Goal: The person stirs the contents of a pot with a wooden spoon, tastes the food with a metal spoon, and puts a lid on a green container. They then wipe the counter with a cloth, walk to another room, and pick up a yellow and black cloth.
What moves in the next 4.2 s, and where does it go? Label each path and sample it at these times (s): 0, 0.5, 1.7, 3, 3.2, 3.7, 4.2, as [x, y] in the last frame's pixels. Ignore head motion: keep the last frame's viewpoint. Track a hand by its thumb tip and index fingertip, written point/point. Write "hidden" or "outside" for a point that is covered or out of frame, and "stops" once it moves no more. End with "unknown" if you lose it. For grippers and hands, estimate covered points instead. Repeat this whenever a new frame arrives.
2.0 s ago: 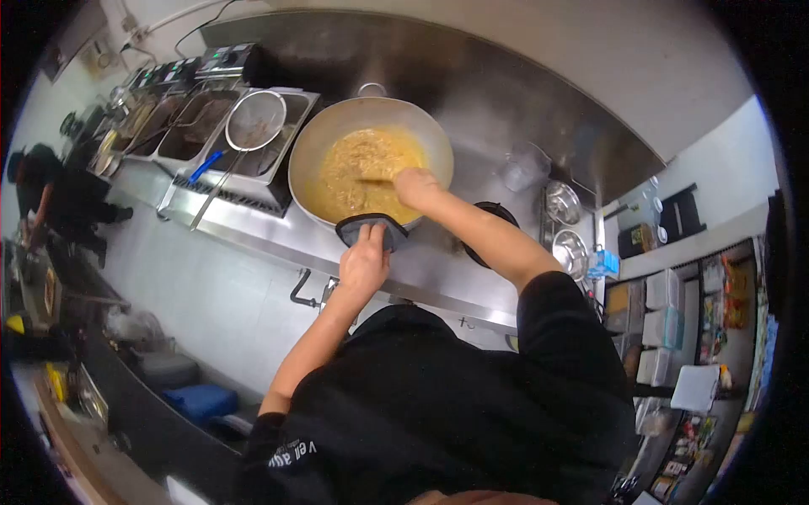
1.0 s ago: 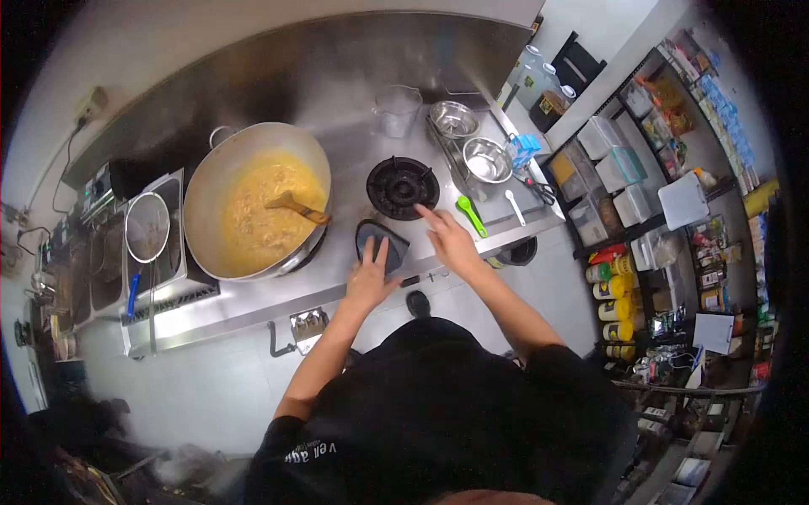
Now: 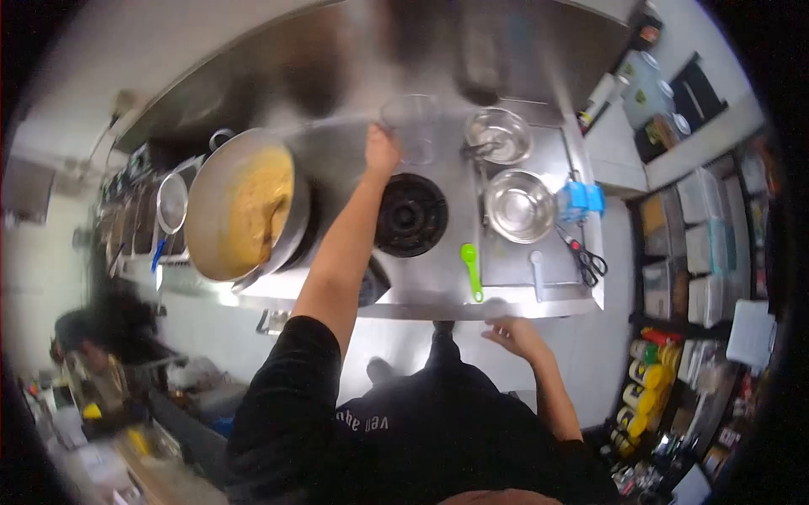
clear plastic pitcher: [412, 129] [291, 299] [116, 319] [64, 256] [68, 241] [64, 234] [49, 259]
left hand: [391, 130]/[383, 126] [210, 315]/[206, 313] [93, 346]/[92, 343] [66, 261]/[65, 263] [71, 245]/[70, 248] [63, 242]/[64, 239] [44, 259]/[48, 259]
right hand: [485, 332]/[489, 321] [336, 287]/[319, 285] [114, 306]/[111, 325] [77, 267]/[82, 273] [78, 263]/[84, 266] [77, 276]/[83, 274] [80, 283]/[84, 279]

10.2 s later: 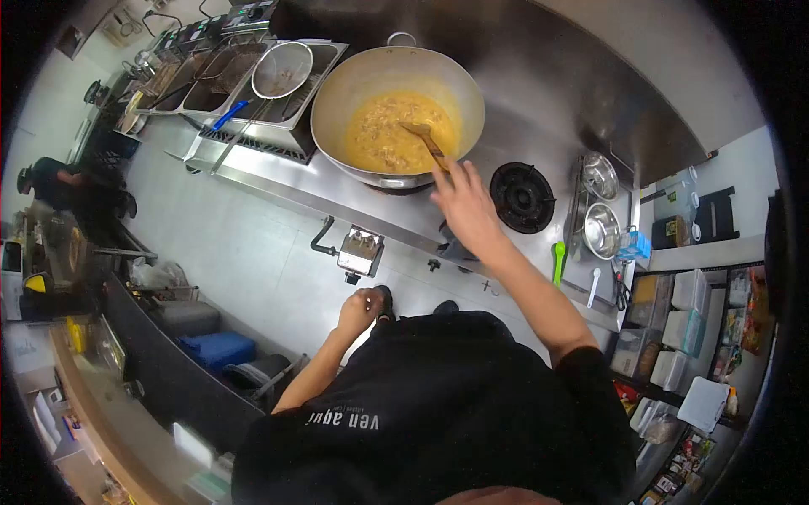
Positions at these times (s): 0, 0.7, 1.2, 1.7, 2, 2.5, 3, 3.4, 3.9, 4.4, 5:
wooden spoon: [427, 140] [390, 120] [415, 165] [413, 99] [396, 142] [421, 123] [438, 141] stops
dark gray pot holder: [455, 242] [455, 242] [455, 242] [455, 242] [455, 242] [455, 242] [455, 242] [470, 225] stops
left hand: [382, 297]/[379, 294] [314, 274]/[314, 271] [340, 283]/[341, 278] [350, 278]/[345, 275] [351, 279]/[348, 277] [347, 271]/[331, 260] [449, 263]/[443, 249] [505, 257]/[503, 241] [530, 274]/[523, 274] [500, 279]/[493, 283] [512, 275]/[506, 278]
right hand: [439, 192]/[442, 169] [418, 115]/[424, 107] [404, 173]/[421, 160] [430, 105]/[442, 103] [417, 144]/[428, 139] [448, 136]/[449, 135] [562, 216]/[559, 204] [599, 255]/[597, 250] [614, 202]/[613, 201] [590, 171]/[589, 174] [594, 167]/[594, 168]

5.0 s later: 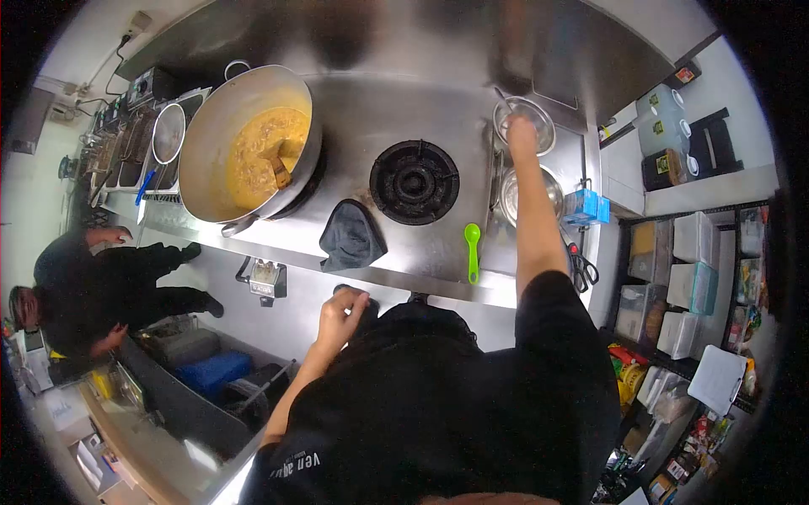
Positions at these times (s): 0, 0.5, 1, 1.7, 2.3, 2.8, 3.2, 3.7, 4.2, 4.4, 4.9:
wooden spoon: [277, 165] [277, 165] [260, 161] [273, 126] [260, 186] [261, 129] [283, 177] [238, 147] [236, 152] [242, 139] [250, 184]
metal tasting spoon: [506, 104] [343, 238] [208, 267] [185, 305] [197, 283] [196, 285] [191, 280] [191, 206] [207, 185] [199, 195] [77, 366]
left hand: [365, 293]/[363, 296] [348, 249]/[366, 248] [223, 288]/[225, 273] [196, 326]/[198, 315] [206, 308]/[208, 297] [206, 309]/[209, 303] [196, 305]/[202, 300] [186, 222]/[195, 220] [197, 200]/[205, 196] [183, 209]/[191, 206] [63, 366]/[68, 365]
right hand: [509, 118]/[511, 118] [364, 277]/[352, 270] [262, 193]/[259, 183] [262, 131]/[282, 126] [256, 179]/[263, 177] [266, 131]/[271, 128] [271, 167]/[280, 164] [245, 168]/[256, 161] [256, 180]/[264, 168] [254, 162]/[261, 154] [232, 192]/[231, 182]

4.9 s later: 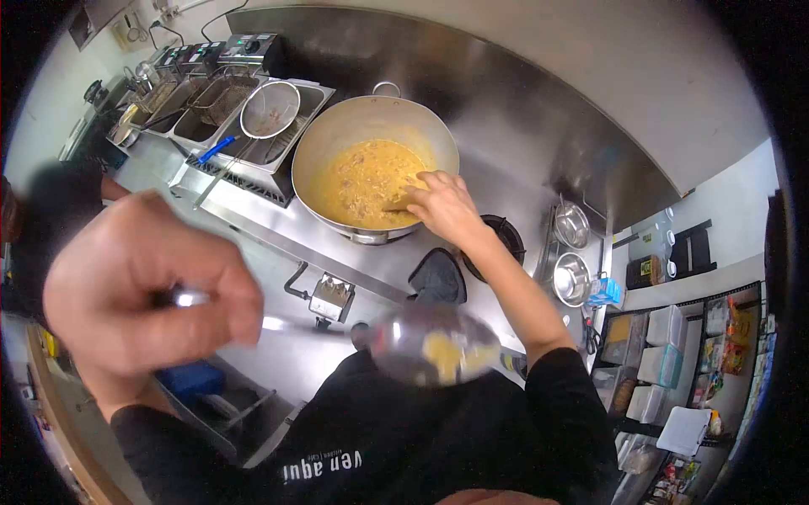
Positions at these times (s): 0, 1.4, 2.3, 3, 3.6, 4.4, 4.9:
wooden spoon: [402, 203] [435, 213] stops
metal tasting spoon: [373, 337] [666, 409] [559, 233] stops
green measuring spoon: [526, 313] [526, 313] [526, 313] [529, 320] [579, 331] [577, 325] [576, 322]
white measuring spoon: [563, 332] [563, 332] [564, 326] [581, 322] [584, 325] hidden hidden
empty steel bowl: [571, 279] [571, 279] [571, 279] [571, 279] [571, 279] [571, 281] [395, 200]
left hand: [232, 332]/[217, 331] [698, 387]/[686, 388] [564, 228]/[557, 232] [534, 330]/[524, 330] [580, 335]/[574, 335] [559, 290]/[547, 282] [380, 247]/[378, 249]
right hand: [420, 205]/[416, 195] [682, 346]/[684, 333] [568, 334]/[573, 334] [592, 330]/[594, 328] [590, 331]/[591, 329] [579, 297]/[573, 297] [581, 317]/[574, 309]

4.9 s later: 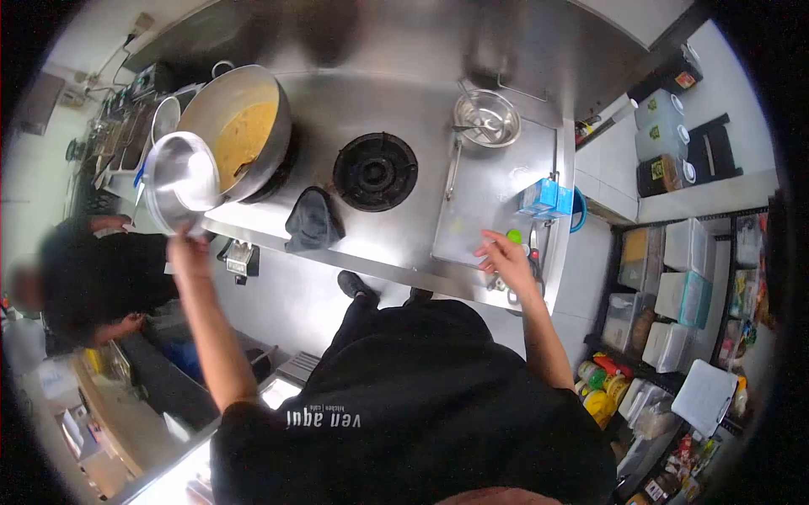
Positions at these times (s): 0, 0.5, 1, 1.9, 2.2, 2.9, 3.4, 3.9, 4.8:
wooden spoon: [244, 165] [244, 165] [244, 165] [223, 170] [229, 139] [223, 177] [233, 148] [202, 174] [183, 188]
dark gray pot holder: [313, 221] [313, 221] [313, 221] [305, 243] [231, 286] [300, 399] [261, 363] [271, 377] [299, 264]
empty steel bowl: [182, 181] [99, 282] [85, 279] hidden hidden hidden hidden hidden hidden
left hand: [184, 220]/[189, 221] [80, 267]/[87, 268] [73, 292]/[83, 301] [293, 257]/[297, 240] [231, 298]/[224, 290] [297, 391]/[303, 396] [255, 357]/[253, 360] [274, 375]/[275, 378] [289, 264]/[295, 262]
right hand: [486, 241]/[482, 229] [466, 272]/[465, 261] [396, 289]/[404, 278] [234, 169]/[238, 164] [240, 124]/[246, 121] [231, 159]/[237, 150] [246, 128]/[253, 128] [219, 155]/[227, 150] [212, 208]/[210, 178]

